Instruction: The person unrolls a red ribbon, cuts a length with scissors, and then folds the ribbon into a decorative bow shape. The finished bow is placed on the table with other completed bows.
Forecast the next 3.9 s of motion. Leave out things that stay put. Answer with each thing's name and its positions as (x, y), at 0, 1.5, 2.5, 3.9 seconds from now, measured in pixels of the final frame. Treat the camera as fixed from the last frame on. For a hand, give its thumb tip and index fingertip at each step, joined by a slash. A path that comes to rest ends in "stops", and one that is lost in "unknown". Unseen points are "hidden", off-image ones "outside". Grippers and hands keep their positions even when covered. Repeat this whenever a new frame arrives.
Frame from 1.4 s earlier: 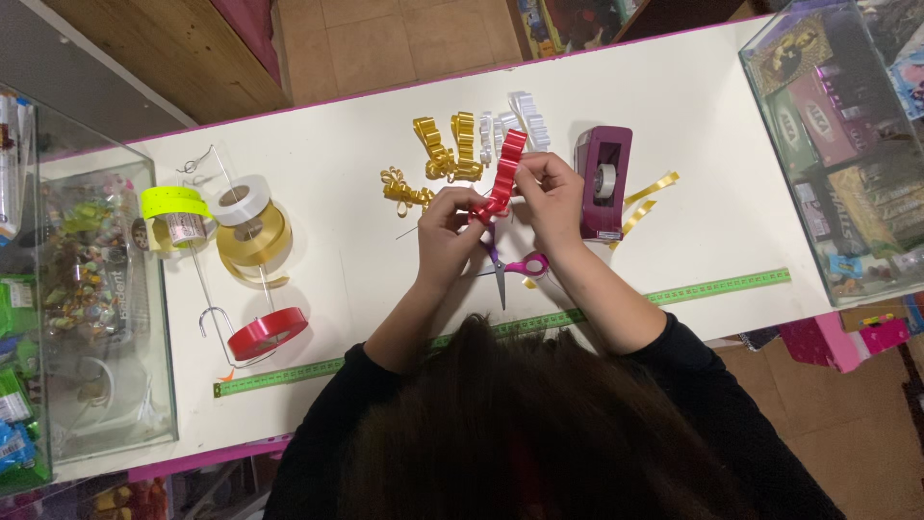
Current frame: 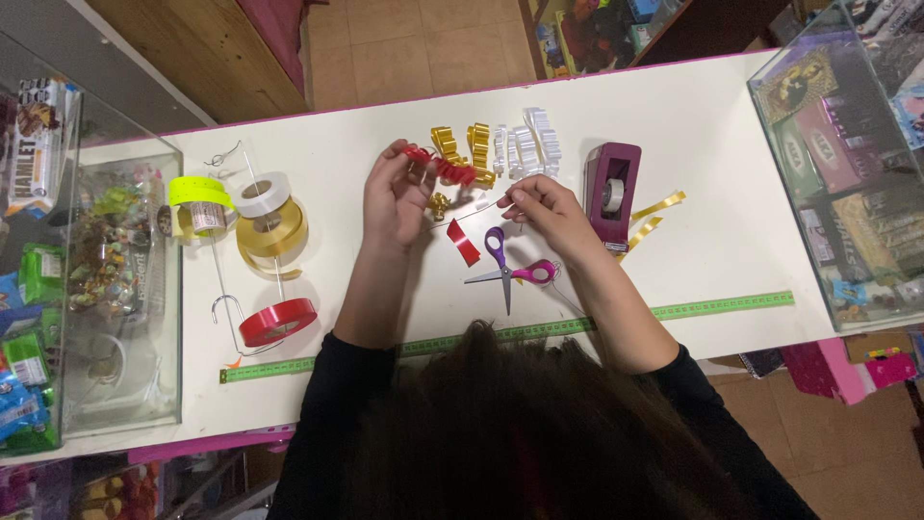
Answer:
red looped ribbon bow: (440, 165) (420, 180) stops
red ribbon roll: (279, 322) (279, 322) (295, 310) (365, 289)
left hand: (405, 158)/(403, 146) (190, 356)/(174, 338) (265, 337)/(234, 314) (369, 313)/(341, 275)
right hand: (515, 192)/(508, 190) (372, 311)/(372, 304) (323, 320)/(320, 314) (370, 308)/(365, 281)

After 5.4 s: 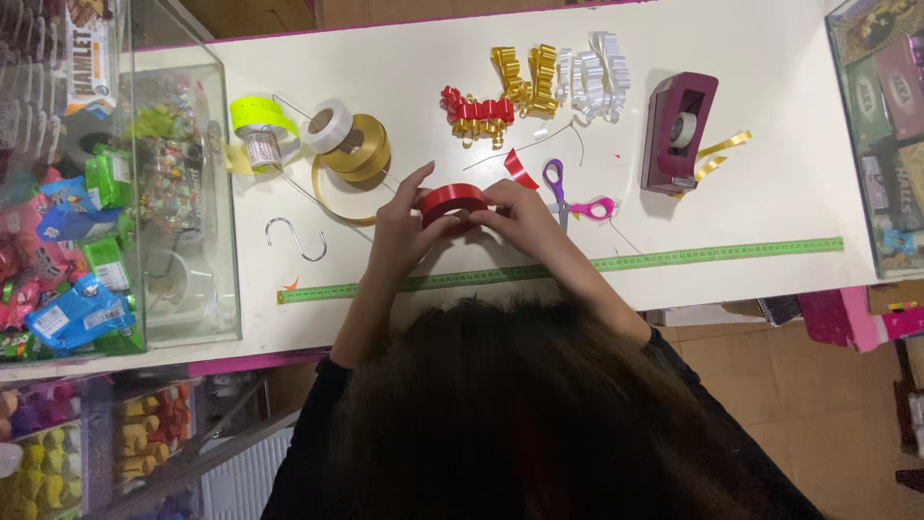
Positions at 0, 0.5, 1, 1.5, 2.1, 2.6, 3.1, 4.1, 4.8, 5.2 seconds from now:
red ribbon roll: (453, 204) (457, 208) (458, 210) (461, 208) (454, 210) (463, 216) (453, 217) (397, 212) (404, 212) (414, 205)
long red ribbon strip: hidden hidden hidden hidden hidden hidden (514, 199) (666, 134) (677, 139) (677, 139)
left hand: (456, 224)/(431, 164) (470, 221)/(447, 162) (461, 222)/(446, 169) (465, 221)/(447, 170) (453, 223)/(439, 205) (468, 230)/(466, 202) (456, 231)/(459, 200) (414, 227)/(395, 189) (407, 220)/(399, 188) (447, 217)/(435, 174)
right hand: (472, 216)/(474, 205) (482, 213)/(474, 190) (472, 215)/(465, 191) (493, 214)/(488, 188) (489, 200)/(487, 192) (487, 213)/(485, 192) (536, 196)/(541, 173) (854, 104)/(870, 95) (605, 216)/(582, 194) (590, 245)/(570, 207)

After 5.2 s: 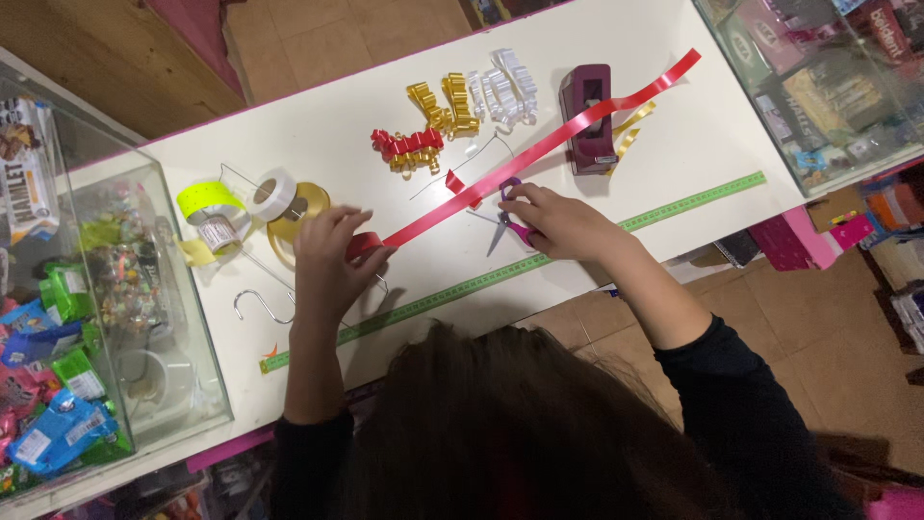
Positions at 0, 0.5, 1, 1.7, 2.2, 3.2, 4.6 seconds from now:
pink and purple scissors: (505, 221) (516, 226) (498, 250) (502, 248) (504, 244) (496, 254) (469, 241)
left hand: (393, 250)/(371, 213) (392, 227)/(397, 218) (432, 232)/(425, 220) (454, 218)/(449, 214) (459, 231)/(454, 214) (439, 212)/(449, 201) (429, 224)/(455, 204)
right hand: (534, 240)/(505, 211) (524, 238)/(518, 222) (505, 267)/(497, 256) (509, 262)/(501, 250) (509, 259)/(502, 247) (503, 274)/(495, 262) (475, 256)/(459, 243)

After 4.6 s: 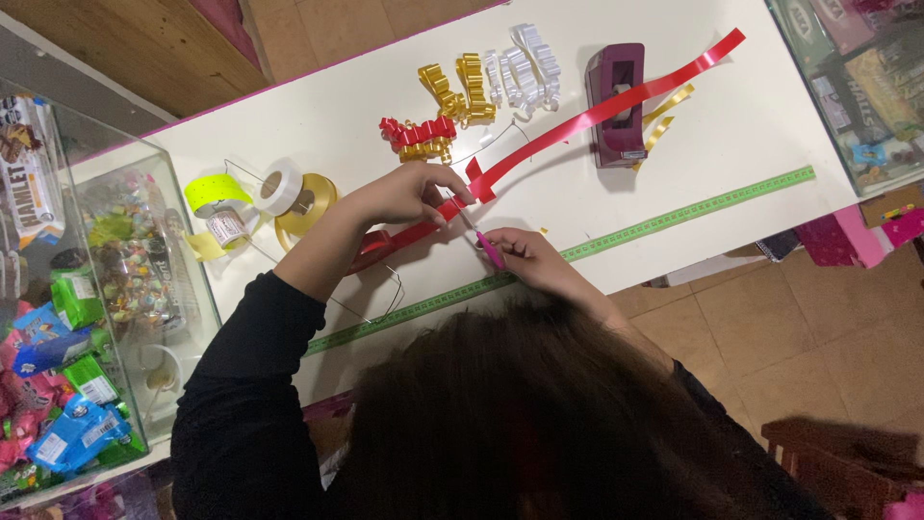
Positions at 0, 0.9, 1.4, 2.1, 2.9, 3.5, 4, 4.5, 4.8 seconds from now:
pink and purple scissors: (484, 241) (482, 235) (483, 244) (591, 148) (626, 46) (580, 208) (583, 203) stops
long red ribbon strip: (589, 118) (586, 117) (588, 116) (636, 115) (550, 31) (537, 2) (539, 15) (535, 32) (537, 30)
left hand: (442, 224)/(469, 203) (443, 227)/(474, 202) (445, 233)/(471, 202) (511, 245)/(518, 235) (565, 200)/(561, 154) (560, 114)/(543, 81) (563, 137)/(547, 106) stops
right hand: (490, 256)/(473, 242) (480, 243)/(470, 244) (484, 256)/(474, 253) (552, 151)/(580, 133) (597, 56)/(621, 17) (561, 229)/(561, 211) (562, 224)/(562, 202) stops

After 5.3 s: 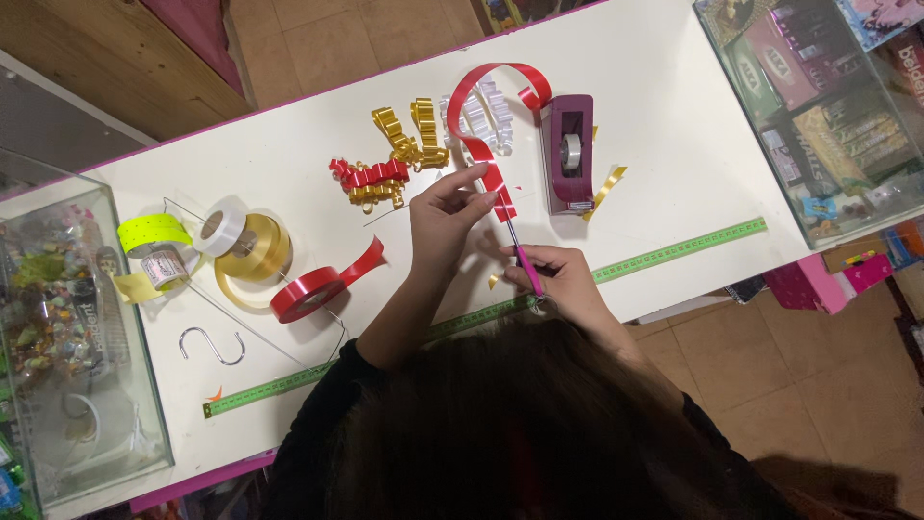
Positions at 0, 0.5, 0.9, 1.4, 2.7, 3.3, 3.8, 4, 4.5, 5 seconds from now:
long red ribbon strip: (462, 90) (463, 89) (463, 89) (461, 89) (446, 94) (447, 101) (453, 104) (462, 107) (483, 126) (505, 152)
left hand: (499, 198)/(482, 166) (502, 199)/(484, 166) (501, 200)/(483, 167) (504, 199)/(485, 166) (482, 197)/(459, 161) (491, 212)/(473, 174) (505, 227)/(489, 189) (506, 226)/(490, 188) (512, 233)/(490, 181) (511, 236)/(489, 182)

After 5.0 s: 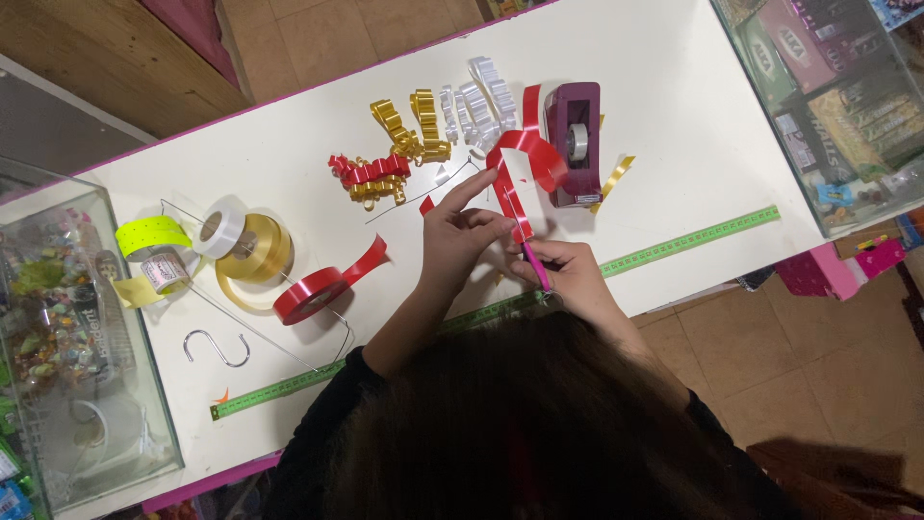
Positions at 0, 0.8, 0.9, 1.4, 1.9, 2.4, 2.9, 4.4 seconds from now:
pink and purple scissors: (528, 251) (532, 257) (531, 257) (533, 259) (534, 264) (536, 267) (535, 266) (528, 272)
long red ribbon strip: (511, 144) (519, 151) (519, 150) (522, 150) (516, 144) (520, 141) (522, 147) (480, 136)
left hand: (519, 232)/(495, 177) (521, 233)/(498, 178) (521, 233)/(498, 180) (523, 236)/(501, 179) (522, 247)/(490, 169) (527, 257)/(501, 175) (527, 259)/(503, 178) (502, 221)/(477, 172)
right hand: (508, 268)/(507, 248) (507, 265)/(510, 264) (504, 264)/(508, 263) (502, 261)/(510, 267) (505, 268)/(509, 266) (502, 267)/(506, 247) (507, 268)/(507, 249) (500, 274)/(505, 277)

